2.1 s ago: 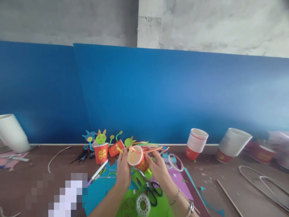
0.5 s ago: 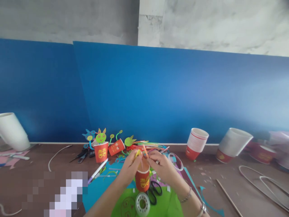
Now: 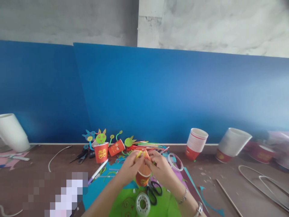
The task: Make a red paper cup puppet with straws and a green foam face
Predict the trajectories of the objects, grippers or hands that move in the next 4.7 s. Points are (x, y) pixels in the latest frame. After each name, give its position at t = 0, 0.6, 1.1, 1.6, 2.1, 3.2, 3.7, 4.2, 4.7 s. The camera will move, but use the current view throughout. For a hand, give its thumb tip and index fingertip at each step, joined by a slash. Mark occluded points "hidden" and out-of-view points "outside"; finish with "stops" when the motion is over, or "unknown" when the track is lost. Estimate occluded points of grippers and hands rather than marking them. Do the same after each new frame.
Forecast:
red paper cup with yellow and orange straws: (143, 175) (143, 172) (142, 165) (145, 162) (144, 162) (145, 163) (142, 157) (150, 166) (150, 165)
left hand: (144, 155)/(146, 160) (140, 153)/(143, 155) (140, 162)/(140, 145) (149, 170)/(147, 151) (147, 170)/(145, 151) (148, 171)/(147, 154) (151, 167)/(144, 150) (157, 181)/(151, 157) (156, 179)/(150, 156)
right hand: (144, 157)/(145, 168) (146, 158)/(145, 162) (147, 162)/(148, 166) (150, 157)/(148, 159) (151, 159)/(148, 159) (150, 163)/(147, 163) (151, 150)/(149, 147) (151, 152)/(150, 154) (153, 149)/(151, 152)

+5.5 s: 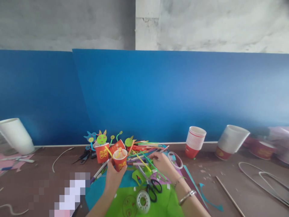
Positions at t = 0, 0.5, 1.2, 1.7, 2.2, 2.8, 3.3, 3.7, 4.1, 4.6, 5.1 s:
round green foam face: (129, 205) (129, 205) (129, 205) (136, 194) (132, 199) (141, 174) (137, 188) (136, 194) stops
white tape roll: (176, 160) (176, 160) (176, 160) (176, 160) (176, 160) (163, 158) (164, 157) (163, 157) (162, 157) (161, 158) (164, 160)
clear tape dispenser: (143, 201) (143, 201) (143, 201) (145, 193) stops
black-handled scissors: (152, 186) (152, 186) (153, 199) (151, 181) (155, 183) stops
left hand: (124, 164)/(116, 158) (126, 162)/(116, 155) (119, 171)/(113, 168) (143, 199)/(139, 176) (130, 202)/(133, 197) (142, 176)/(143, 166) (135, 176)/(137, 179) (136, 174)/(135, 182) stops
right hand: (154, 158)/(148, 159) (153, 181)/(148, 176) (154, 194)/(149, 179) (156, 179)/(153, 173) (156, 175)/(152, 173) (167, 160)/(162, 156) (175, 161)/(168, 156) (172, 160)/(167, 154) (171, 161)/(165, 161) (167, 166)/(162, 165) (177, 165)/(174, 160)

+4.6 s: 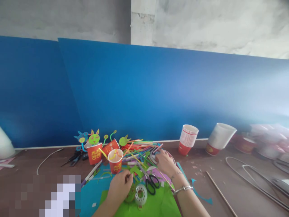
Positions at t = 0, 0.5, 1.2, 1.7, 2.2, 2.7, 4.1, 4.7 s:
white tape roll: (155, 157) (159, 158) (144, 150) (141, 155) (142, 153) (142, 152) (155, 152) (155, 156)
left hand: (130, 174)/(130, 182) (130, 174)/(130, 182) (137, 163)/(138, 150) (134, 162)/(137, 148) (136, 161)/(139, 160) (137, 162)/(140, 159) (115, 144)/(116, 144) (120, 147)/(121, 150)
right hand: (162, 164)/(156, 163) (171, 162)/(168, 157) (143, 155)/(142, 157) (139, 162)/(138, 167) (140, 161)/(140, 167) (141, 161)/(140, 166) (155, 152)/(155, 159) (123, 148)/(124, 149)

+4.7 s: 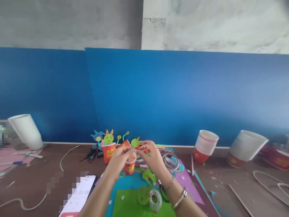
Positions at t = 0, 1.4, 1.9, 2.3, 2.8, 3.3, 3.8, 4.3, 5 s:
red paper cup with yellow and orange straws: (130, 164) (133, 167) (134, 170) (136, 168) stops
glue tube with blue cap: hidden hidden hidden (170, 161) (170, 161) (185, 152) (148, 154) (161, 146) hidden
left hand: (136, 148)/(136, 151) (134, 155)/(133, 146) (137, 153)/(135, 156) (137, 152)/(137, 155) (138, 155)/(138, 155) stops
right hand: (138, 149)/(138, 151) (136, 153)/(136, 156) (136, 155)/(135, 153) (139, 154)/(135, 156) (181, 159)/(175, 158) (182, 152)/(184, 157) (151, 156)/(147, 152) (166, 149)/(164, 145) (154, 151)/(151, 154)

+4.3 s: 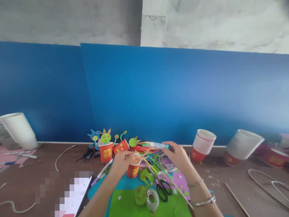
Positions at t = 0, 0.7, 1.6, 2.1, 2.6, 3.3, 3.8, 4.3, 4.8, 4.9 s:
red paper cup with yellow and orange straws: (134, 166) (135, 166) (138, 169) (138, 170) (139, 171) (139, 171) (138, 168) (138, 169) (140, 171) (139, 171)
glue tube with blue cap: (159, 146) hidden (168, 168) stops
left hand: (134, 153)/(136, 155) (134, 155)/(137, 156) (135, 158)/(138, 158) (136, 159)/(140, 159) (137, 160)/(141, 159) (136, 159)/(140, 158) (136, 157)/(137, 158) (135, 160)/(137, 159) (137, 161)/(140, 162) (137, 160)/(139, 161)
right hand: (163, 149)/(161, 144) (152, 151)/(149, 154) (141, 156)/(140, 162) (141, 156)/(139, 162) (141, 158)/(140, 162) (141, 158)/(140, 161) (148, 154)/(148, 157) (147, 154)/(141, 152) (144, 158)/(142, 160) (144, 157)/(142, 160)

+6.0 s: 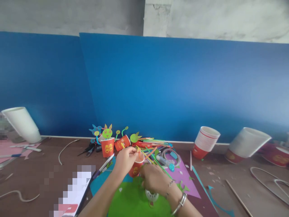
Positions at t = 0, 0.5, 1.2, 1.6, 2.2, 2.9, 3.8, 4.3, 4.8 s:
red paper cup with yellow and orange straws: (137, 164) (137, 166) (136, 166) (138, 157) (139, 162) (140, 163) (140, 153) (142, 158) (142, 157)
round green foam face: (143, 183) (142, 149) (139, 149) (133, 141) (131, 146) (131, 145) (140, 134) (146, 140) (141, 138)
left hand: (136, 154)/(138, 153) (136, 154)/(139, 153) (138, 153)/(139, 154) (136, 145)/(135, 148) (136, 149)/(137, 146) (137, 149)/(136, 145) (143, 148)/(138, 139) (148, 156)/(141, 139) (128, 139)/(136, 136)
right hand: (148, 183)/(145, 184) (149, 149)/(144, 151) (146, 149)/(140, 145) (140, 164)/(146, 162) unknown

